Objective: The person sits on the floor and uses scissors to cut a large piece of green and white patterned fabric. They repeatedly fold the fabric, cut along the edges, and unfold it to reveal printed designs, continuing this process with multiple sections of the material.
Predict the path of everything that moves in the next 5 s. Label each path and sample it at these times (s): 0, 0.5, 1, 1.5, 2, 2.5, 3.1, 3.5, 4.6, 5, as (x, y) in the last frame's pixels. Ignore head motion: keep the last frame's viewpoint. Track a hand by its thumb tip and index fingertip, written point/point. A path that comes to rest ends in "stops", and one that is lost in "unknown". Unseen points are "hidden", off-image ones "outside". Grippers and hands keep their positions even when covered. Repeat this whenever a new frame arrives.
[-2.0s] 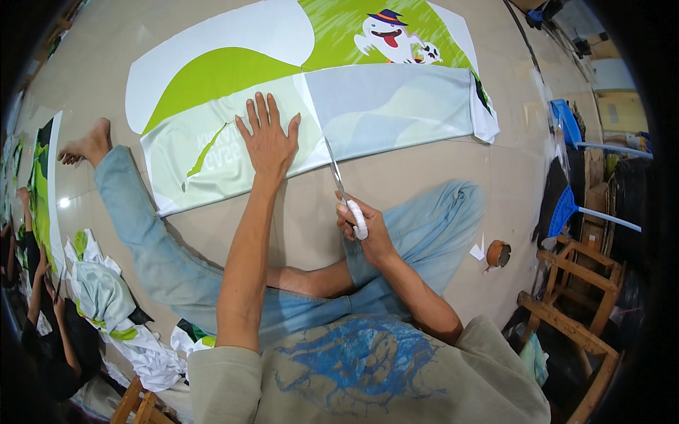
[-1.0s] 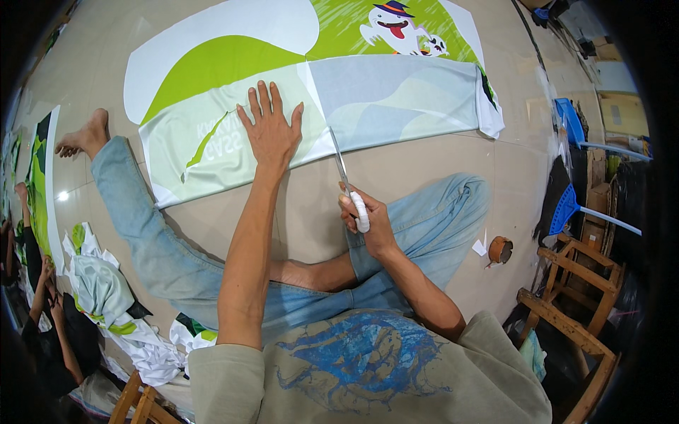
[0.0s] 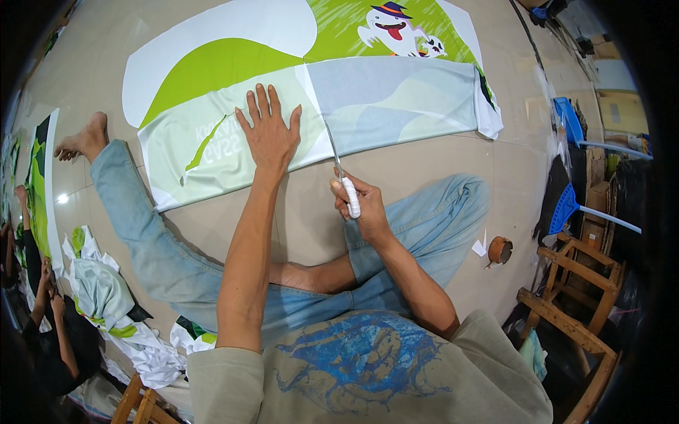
white-handled scissors: (341, 172) (337, 153) (335, 145) (332, 134) (330, 127) (325, 110) (323, 93) (391, 114) (342, 147) (347, 149)
green fabric piece with ghost print: (396, 58) (396, 58) (396, 58) (396, 58) (396, 58) (396, 58) (396, 58) (395, 57) (407, 78) (407, 78)
green and white fabric piece with lettering: (223, 92) (223, 92) (223, 92) (223, 92) (223, 92) (223, 92) (223, 92) (219, 98) (258, 149) (256, 148)
right hand: (335, 185)/(334, 172) (331, 162)/(327, 160) (329, 153)/(326, 152) (324, 142)/(323, 141) (320, 130)/(319, 132) (316, 115)/(316, 118) (319, 102)/(318, 105) (399, 132)/(411, 112) (334, 154)/(327, 150) (339, 158)/(337, 154)

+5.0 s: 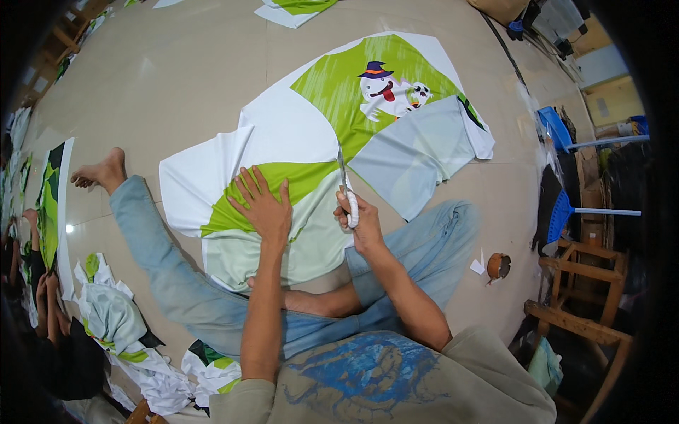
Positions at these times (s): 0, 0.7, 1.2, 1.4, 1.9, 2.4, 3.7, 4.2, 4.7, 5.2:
white-handled scissors: (346, 187) (353, 176) (354, 155) (357, 150) (352, 136) (344, 124) (299, 87) (446, 135) (81, 249) (273, 243)
green fabric piece with ghost print: (397, 120) (397, 120) (397, 120) (397, 120) (397, 120) (397, 120) (397, 120) (404, 106) (102, 237) (124, 331)
right hand: (339, 195)/(338, 192) (348, 180)/(345, 179) (352, 163)/(348, 161) (356, 159)/(352, 158) (352, 143)/(349, 144) (343, 131)/(341, 133) (300, 95)/(303, 99) (442, 125)/(454, 117) (107, 324)/(81, 242) (283, 267)/(278, 239)

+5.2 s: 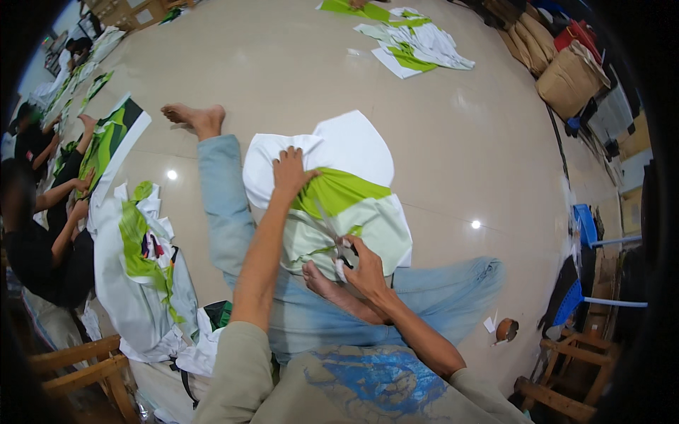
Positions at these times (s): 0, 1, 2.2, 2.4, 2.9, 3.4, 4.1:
white-handled scissors: (337, 240) (440, 182) (514, 194) (533, 152) (499, 190) (421, 256) (399, 242)
green and white fabric piece with lettering: (331, 193) (347, 175) (371, 203) (386, 142) (377, 137) (373, 158) (373, 158)
left hand: (317, 173)/(295, 150) (274, 180)/(264, 181) (251, 149)/(259, 153) (249, 72)/(256, 74) (257, 143)/(248, 138) (322, 195)/(300, 171) (337, 201)/(318, 176)
right hand: (337, 263)/(343, 237) (438, 184)/(443, 176) (508, 190)/(506, 188) (527, 147)/(526, 145) (488, 191)/(493, 185) (423, 261)/(413, 254) (397, 249)/(397, 240)

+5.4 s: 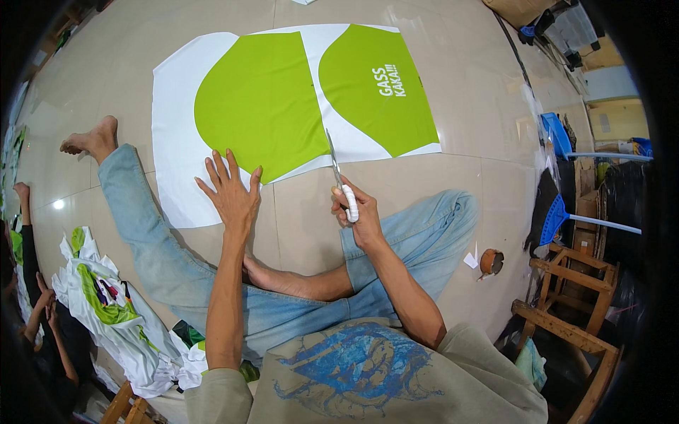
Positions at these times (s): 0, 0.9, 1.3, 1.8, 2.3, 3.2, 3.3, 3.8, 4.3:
white-handled scissors: (341, 181) (336, 168) (334, 148) (330, 138) (327, 128) (321, 97) (320, 98) (318, 84) (314, 71)
right hand: (336, 192)/(336, 180) (328, 177)/(332, 165) (326, 156)/(329, 148) (322, 147)/(325, 140) (319, 136)/(322, 130) (311, 103)/(315, 101) (310, 102)/(314, 101) (308, 86)/(312, 86) (305, 73)/(308, 74)

